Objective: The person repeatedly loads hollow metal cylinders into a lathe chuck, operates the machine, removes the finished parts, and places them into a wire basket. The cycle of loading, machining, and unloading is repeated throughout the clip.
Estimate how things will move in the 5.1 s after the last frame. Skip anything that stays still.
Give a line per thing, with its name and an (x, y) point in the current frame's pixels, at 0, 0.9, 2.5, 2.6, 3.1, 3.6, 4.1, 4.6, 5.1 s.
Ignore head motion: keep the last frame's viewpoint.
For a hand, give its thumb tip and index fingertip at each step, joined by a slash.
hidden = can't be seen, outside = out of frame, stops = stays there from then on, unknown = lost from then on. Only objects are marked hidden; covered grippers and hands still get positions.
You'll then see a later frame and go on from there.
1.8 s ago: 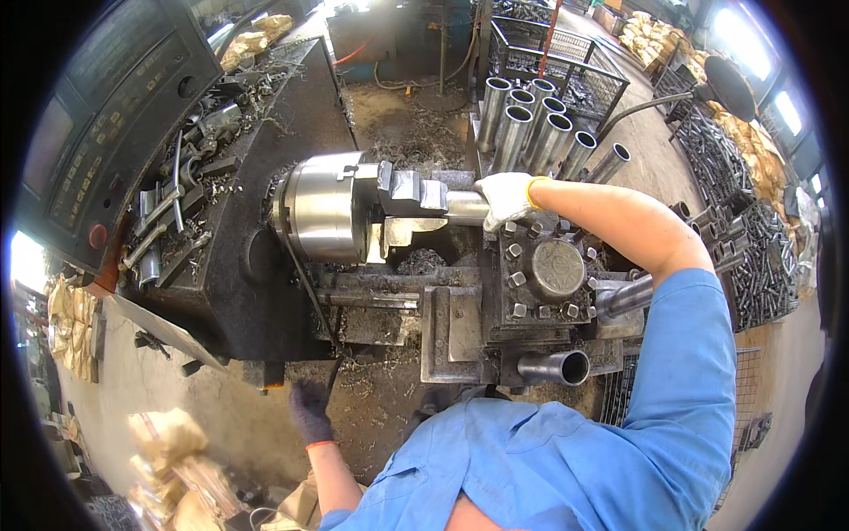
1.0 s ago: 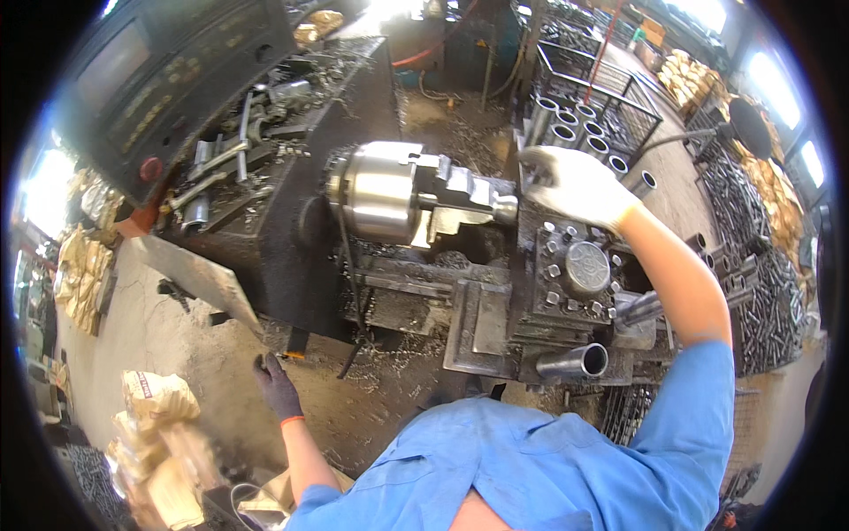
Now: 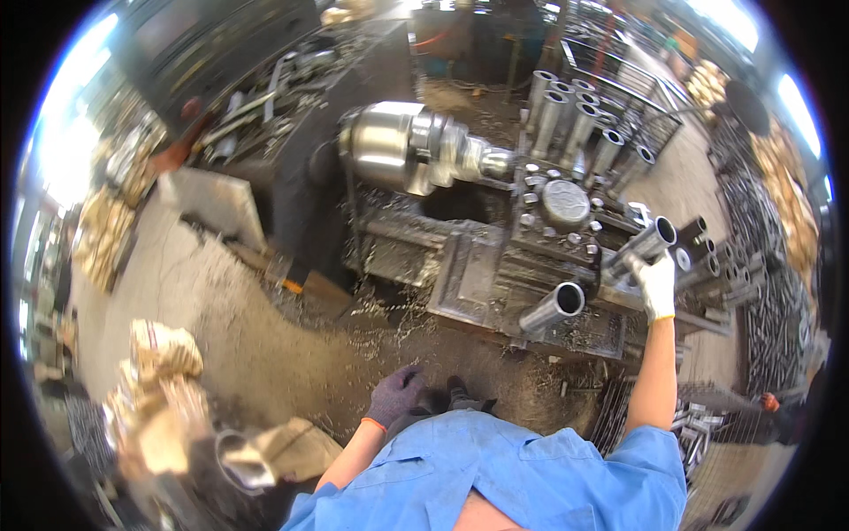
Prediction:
flared steel tube: (639, 248) outside outside stops
left hand: (422, 376)/(419, 369) outside unknown
right hand: (629, 258)/(645, 239) outside outside outside outside unknown

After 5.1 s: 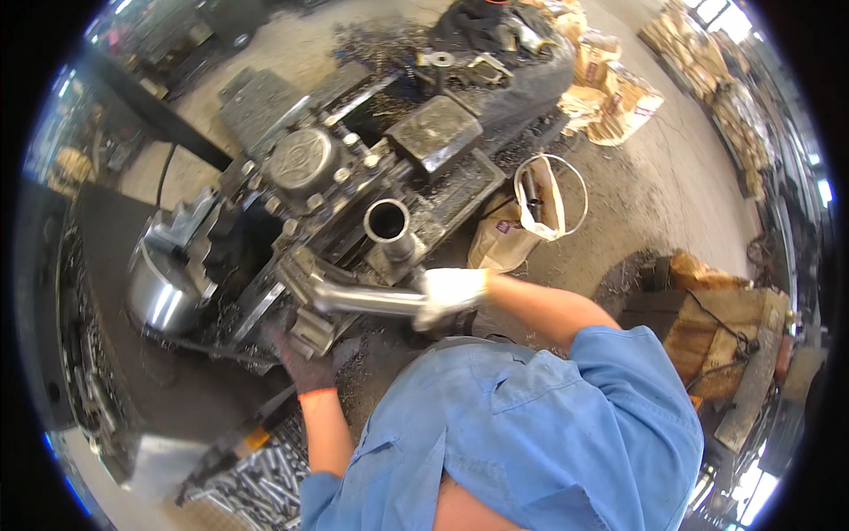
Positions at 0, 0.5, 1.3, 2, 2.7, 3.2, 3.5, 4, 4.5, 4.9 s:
flared steel tube: (391, 230) (391, 230) (294, 356) (200, 175) (232, 202) (216, 211) (216, 211) (216, 211) hidden hidden
flared steel tube: (371, 300) (545, 197) hidden hidden hidden hidden hidden hidden hidden hidden
steel half sleeve: (312, 333) (321, 347) (294, 358) (216, 172) hidden hidden hidden hidden hidden hidden
steel half sleeve: (313, 276) (313, 276) (326, 277) (207, 156) hidden hidden hidden hidden hidden hidden
left hand: (266, 322)/(294, 301) (280, 336)/(305, 310) (269, 335)/(289, 322) (233, 342)/(229, 318) (270, 459)/(283, 450) (244, 453)/(234, 462) (81, 293)/(48, 304) (333, 348)/(318, 344) (563, 478)/(560, 467) (678, 375)/(675, 364)
right hand: (424, 326)/(436, 313) (551, 201)/(563, 200) (341, 296)/(342, 265) (240, 162)/(203, 146) (269, 185)/(255, 172) (265, 216)/(258, 187) (375, 283)/(352, 269) (391, 334)/(376, 330) (426, 464)/(421, 464) (509, 515)/(509, 514)

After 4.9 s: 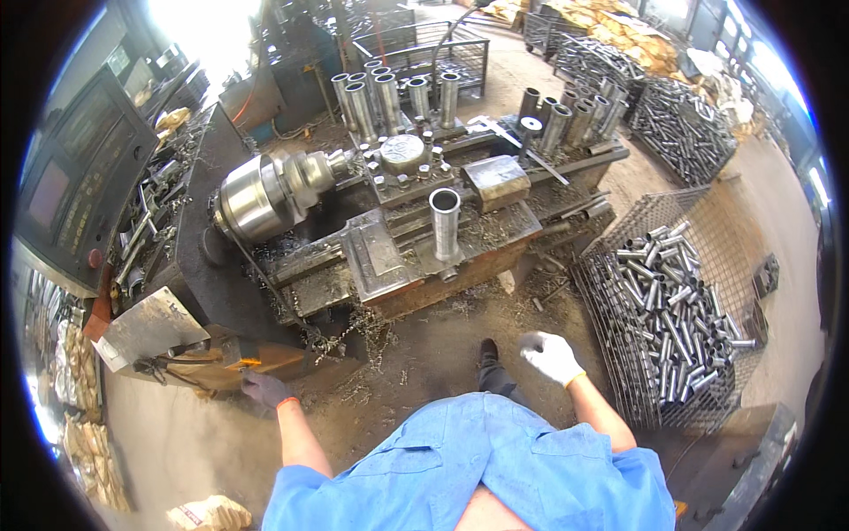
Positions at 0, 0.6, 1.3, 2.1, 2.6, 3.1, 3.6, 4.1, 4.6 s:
flared steel tube: (329, 165) (329, 165) (329, 165) (326, 181) (326, 186) (321, 181) (322, 181) (343, 170) (364, 115)
flared steel tube: (446, 223) (446, 223) (446, 223) (446, 223) (446, 223) (272, 195) (278, 180) (319, 209) (373, 233)
steel half sleeve: hidden hidden hidden hidden hidden hidden hidden (357, 172) (368, 124)
left hand: (249, 368)/(248, 371) (300, 367)/(309, 369) (336, 358)/(343, 358) (273, 192)/(249, 172) (387, 243)/(379, 215) (316, 195)/(302, 181) (298, 173)/(277, 168) (344, 211)/(328, 205) (393, 244)/(364, 222)
right hand: (524, 354)/(521, 342) (459, 164)/(446, 150) (354, 168)/(348, 164) (348, 187)/(350, 183) (349, 185)/(348, 174) (345, 188)/(345, 179) (351, 188)/(341, 178) (351, 183)/(349, 191) (385, 136)/(385, 117)

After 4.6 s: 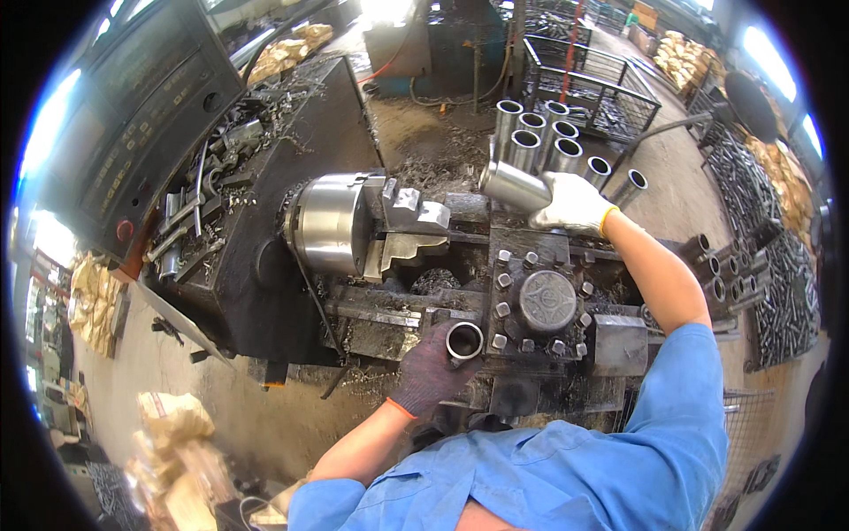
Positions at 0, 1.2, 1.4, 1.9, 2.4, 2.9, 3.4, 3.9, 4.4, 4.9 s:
flared steel tube: (523, 190) (525, 399) stops
flared steel tube: (462, 344) (464, 336) (468, 324) (379, 361) (383, 352) (468, 230) (453, 231) (430, 230) (444, 230) (444, 230)
steel half sleeve: (520, 194) (438, 383) (441, 389) (436, 367) (413, 353) (471, 225) hidden hidden hidden hidden
steel half sleeve: hidden (408, 356) (395, 358) (366, 362) (401, 385) (471, 239) hidden hidden hidden hidden
left hand: (476, 363)/(458, 321) (428, 367)/(418, 337) (481, 347)/(458, 294) (340, 318)/(390, 322) (436, 296)/(438, 282) (313, 384)/(322, 381) (254, 385)/(272, 397) (260, 383)/(274, 390) (175, 227)/(151, 207) (409, 390)/(408, 366)
right hand: (534, 224)/(543, 190) (498, 400)/(522, 371) (509, 419)/(524, 405) (434, 381)/(448, 363) (430, 394)/(426, 304) (496, 258)/(491, 223) (474, 258)/(475, 229) (467, 243)/(461, 193) (619, 340)/(630, 314) (526, 411)/(551, 363)

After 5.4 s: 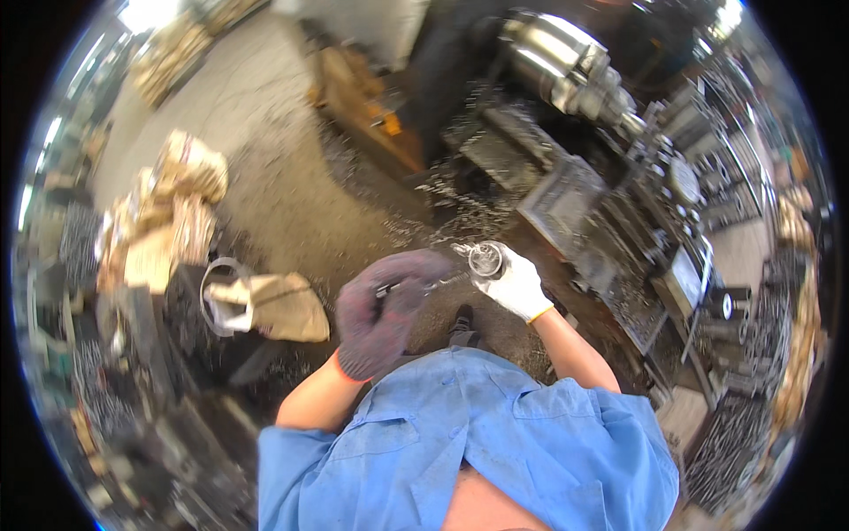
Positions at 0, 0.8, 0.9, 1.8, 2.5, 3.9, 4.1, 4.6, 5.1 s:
flared steel tube: (486, 263) (233, 455) (220, 476) (212, 487) (212, 487) (212, 487) (212, 487) (217, 497) outside
flared steel tube: hidden outside outside outside outside (246, 403) (219, 332) hidden hidden
steel half sleeve: hidden hidden hidden hidden hidden (298, 519) (292, 526) (280, 514) outside
left hand: (419, 284)/(432, 267) (419, 518)/(426, 515) outside outside outside outside/(280, 515) outside/(278, 523) (275, 527)/(268, 510) outside
right hand: (474, 278)/(482, 247) (255, 454)/(236, 447) (241, 474)/(225, 469) (220, 523)/(219, 518) (230, 525)/(228, 516) (253, 389)/(254, 375) (239, 323)/(241, 312) (237, 494)/(232, 489) outside/(257, 524)

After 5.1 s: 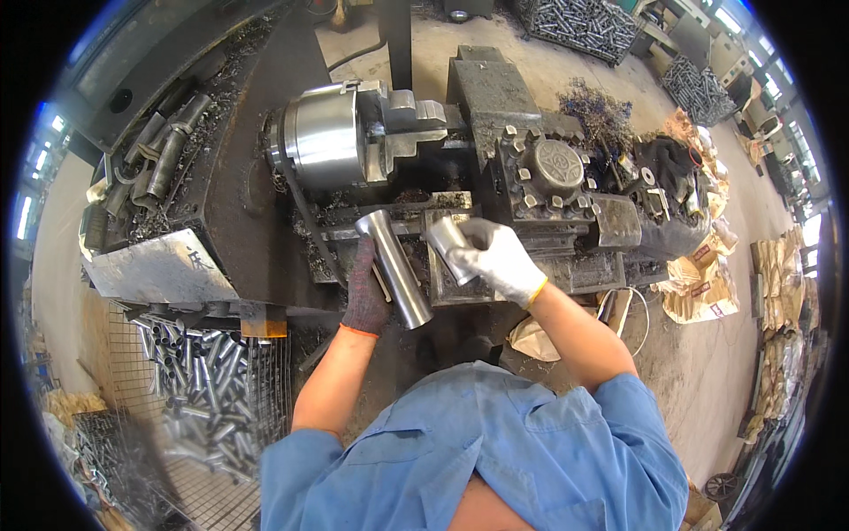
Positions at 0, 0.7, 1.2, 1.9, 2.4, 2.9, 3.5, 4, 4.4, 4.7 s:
flared steel tube: (394, 269) (470, 127) (444, 134) (433, 129) (433, 129) hidden hidden hidden hidden hidden
steel half sleeve: (381, 276) (477, 134) hidden hidden hidden hidden hidden hidden hidden hidden
steel half sleeve: (452, 250) (473, 122) hidden hidden hidden hidden hidden hidden hidden hidden
left hand: (366, 235)/(394, 232) (323, 317)/(329, 304) (253, 361)/(272, 356) (246, 245)/(216, 226) (287, 65)/(254, 32) outside (606, 513)/(614, 509) (448, 508)/(451, 503) (282, 484)/(288, 479) (297, 482)/(308, 479)
right hand: (448, 254)/(448, 228) (502, 133)/(489, 115) (478, 155)/(478, 135) (570, 211)/(561, 192) (539, 285)/(528, 268) (387, 415)/(379, 411) (391, 500)/(384, 494) (325, 484)/(325, 476) (263, 406)/(268, 400) (275, 397)/(279, 390)

